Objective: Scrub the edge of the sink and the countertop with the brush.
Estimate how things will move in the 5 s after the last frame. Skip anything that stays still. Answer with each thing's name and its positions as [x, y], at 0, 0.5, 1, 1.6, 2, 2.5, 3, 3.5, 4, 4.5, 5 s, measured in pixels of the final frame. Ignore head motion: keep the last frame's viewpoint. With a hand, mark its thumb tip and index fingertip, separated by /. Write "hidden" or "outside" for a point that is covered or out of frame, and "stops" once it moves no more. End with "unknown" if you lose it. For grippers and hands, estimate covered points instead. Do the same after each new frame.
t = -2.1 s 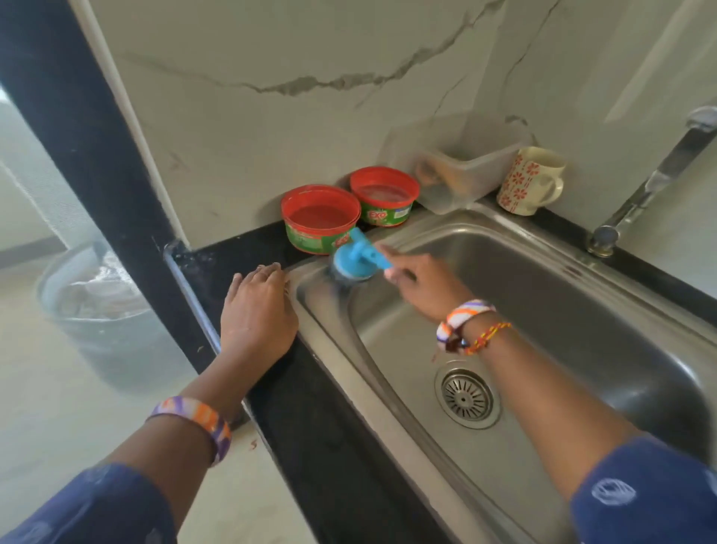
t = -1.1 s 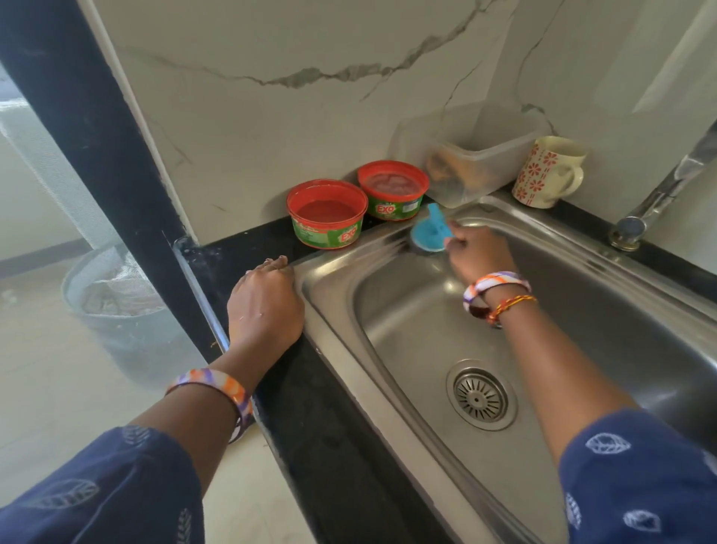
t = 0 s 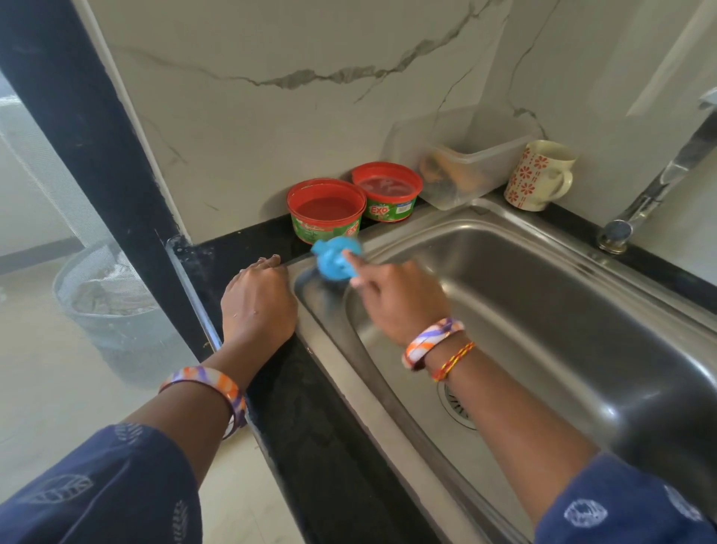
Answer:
blue scrub brush: [339, 258] [360, 249] [331, 262] [342, 257] [392, 242] [397, 239] [364, 259] [465, 217] [468, 263] [397, 298] [434, 269]
left hand: [280, 278]/[283, 260] [275, 280]/[281, 257] [274, 283]/[280, 262] [274, 283]/[280, 260] [278, 273]/[278, 246] [282, 265]/[278, 239] stops
right hand: [350, 277]/[335, 247] [375, 243]/[368, 232] [362, 250]/[355, 239] [375, 251]/[368, 242] [423, 246]/[418, 229] [427, 253]/[421, 234] [389, 282]/[382, 259] [486, 225]/[482, 209] [466, 277]/[454, 280] [413, 311]/[419, 309] [427, 291]/[439, 289]

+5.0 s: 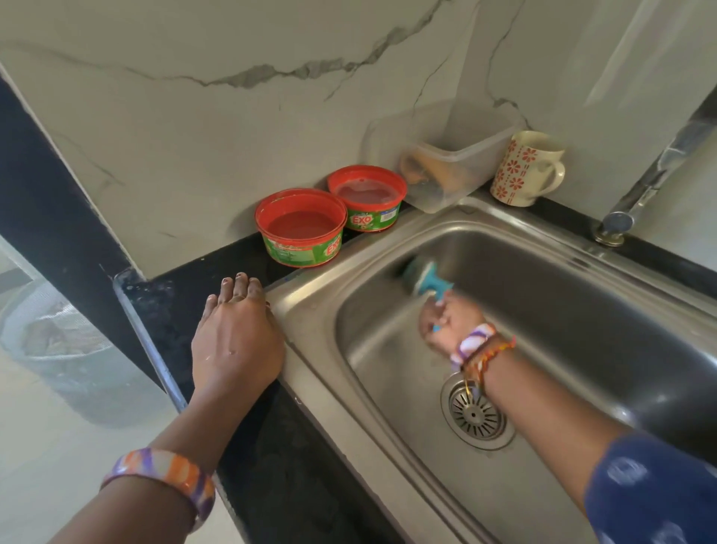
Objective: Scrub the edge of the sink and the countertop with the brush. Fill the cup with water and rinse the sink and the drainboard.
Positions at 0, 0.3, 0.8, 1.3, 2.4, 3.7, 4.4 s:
blue scrub brush: [430, 283] [422, 282] [433, 281] [443, 279] [238, 276] [191, 268] hidden
left hand: [255, 297]/[247, 266] [255, 294]/[248, 263] [254, 297]/[247, 266] [255, 297]/[247, 265] [156, 313]/[195, 292] [528, 245]/[541, 234] [523, 124]/[536, 129]

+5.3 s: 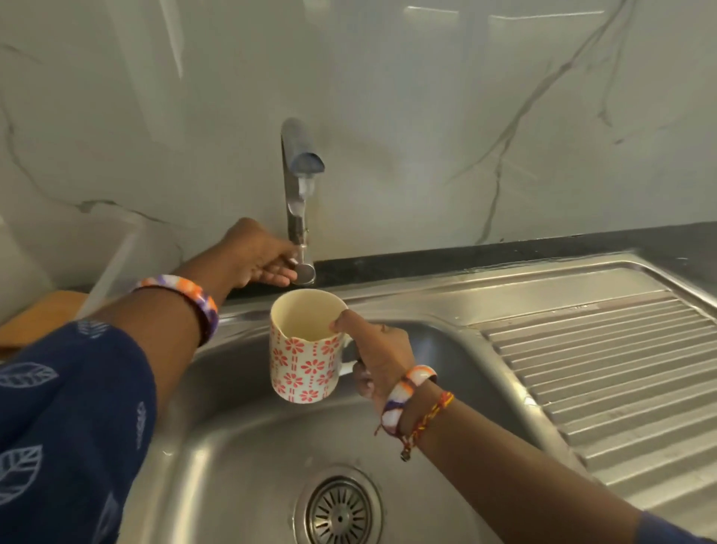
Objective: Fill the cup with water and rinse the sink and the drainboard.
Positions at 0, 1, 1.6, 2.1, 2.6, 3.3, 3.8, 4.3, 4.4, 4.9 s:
cream mug with red flowers: [306, 348] [301, 352] [299, 350] [303, 351] [308, 361] [310, 377] [317, 399] [322, 409] [320, 393] [416, 340]
chrome tap handle: [296, 268] [294, 274] [291, 276] [291, 275] [293, 277] [293, 277] [292, 278] [294, 275] [298, 269] [337, 263]
left hand: [295, 253]/[289, 264] [286, 269]/[290, 290] [286, 267]/[291, 292] [286, 269]/[290, 292] [285, 269]/[291, 291] [285, 269]/[291, 291] [285, 269]/[291, 291] [285, 266]/[285, 283] [289, 259]/[289, 270] [344, 270]/[353, 285]
right hand: [330, 323]/[339, 342] [323, 324]/[333, 343] [321, 323]/[331, 341] [325, 323]/[337, 342] [329, 331]/[337, 348] [330, 346]/[340, 365] [334, 371]/[348, 387] [343, 379]/[360, 392] [344, 365]/[359, 378] [451, 302]/[460, 317]

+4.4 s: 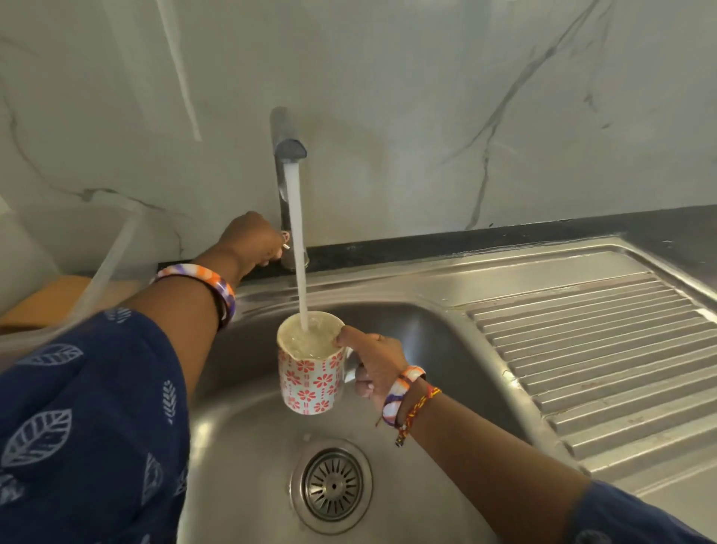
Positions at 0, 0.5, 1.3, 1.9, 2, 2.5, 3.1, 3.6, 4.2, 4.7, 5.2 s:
cream mug with red flowers: [311, 365] [394, 313] outside [676, 227] [677, 220] [652, 219] [671, 226] outside outside [558, 321] [346, 341]
chrome tap handle: [289, 249] [302, 245] hidden hidden hidden hidden hidden hidden [305, 251] stops
left hand: [282, 242]/[282, 252] [333, 251]/[342, 265] [629, 237]/[609, 224] [605, 269]/[571, 251] [630, 263]/[594, 243] [600, 261]/[570, 236] [628, 289]/[587, 264] [707, 322]/[657, 287] [675, 366]/[617, 324] [477, 381]/[435, 340] [311, 212]/[295, 245]
right hand: [334, 339]/[348, 352] [432, 278]/[440, 292] outside [686, 205]/[704, 208] [689, 200]/[707, 203] [635, 197]/[655, 203] [666, 214]/[671, 208] outside outside/[700, 268] [525, 295]/[542, 278] [343, 302]/[369, 313]

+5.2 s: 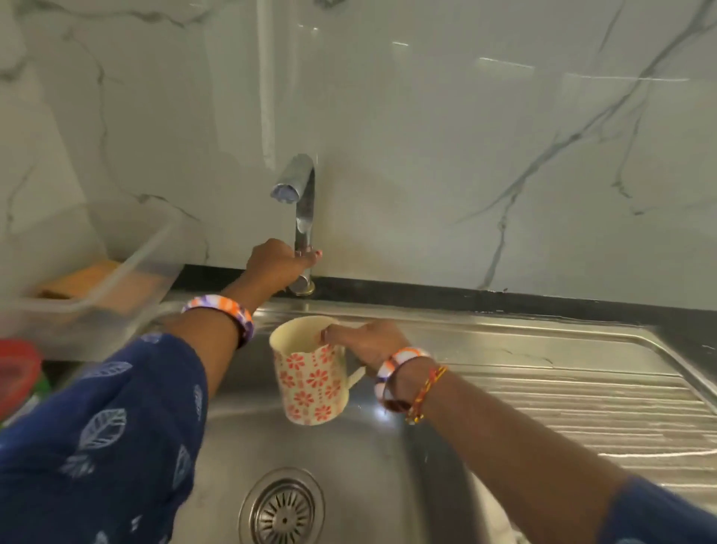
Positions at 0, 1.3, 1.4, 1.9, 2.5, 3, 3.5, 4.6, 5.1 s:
cream mug with red flowers: [310, 371] [278, 366] [276, 368] [277, 368] [273, 374] [274, 377] [277, 380] [323, 371] [545, 346]
left hand: [317, 246]/[295, 273] [285, 273]/[285, 289] [285, 272]/[286, 288] [287, 273]/[286, 286] [285, 271]/[290, 299] [284, 272]/[286, 288] [285, 272]/[287, 286] [297, 283]/[298, 274] [535, 348]/[513, 328]
right hand: [318, 334]/[338, 349] [297, 341]/[303, 361] [296, 343]/[301, 362] [297, 344]/[305, 365] [292, 349]/[301, 370] [293, 352]/[302, 373] [297, 356]/[305, 376] [344, 344]/[354, 358] unknown

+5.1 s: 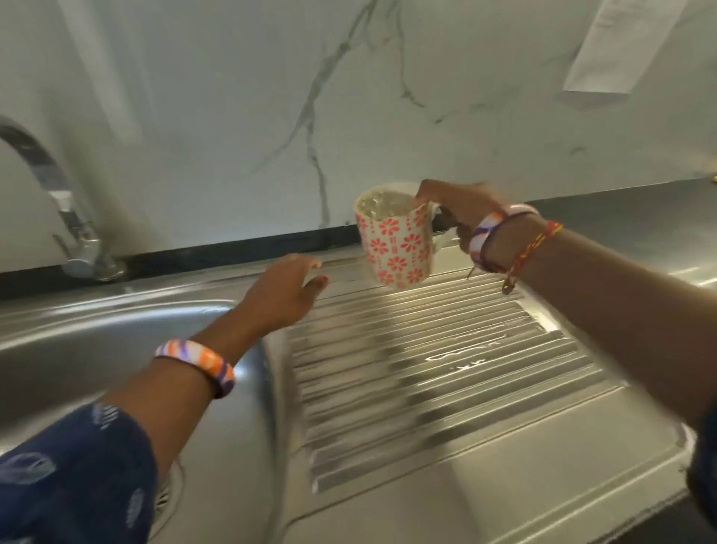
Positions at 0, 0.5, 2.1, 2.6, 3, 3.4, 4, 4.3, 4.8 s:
cream mug with red flowers: [336, 268] [507, 210] [560, 261] [611, 277] [609, 344] [607, 457] [466, 472] [631, 367] [554, 372]
left hand: [335, 272]/[325, 259] [478, 254]/[460, 230] [545, 305]/[516, 271] [647, 373]/[595, 321] outside/[696, 405] [524, 505]/[486, 439] [336, 502]/[296, 433] [538, 441]/[497, 378] [482, 400]/[452, 355]

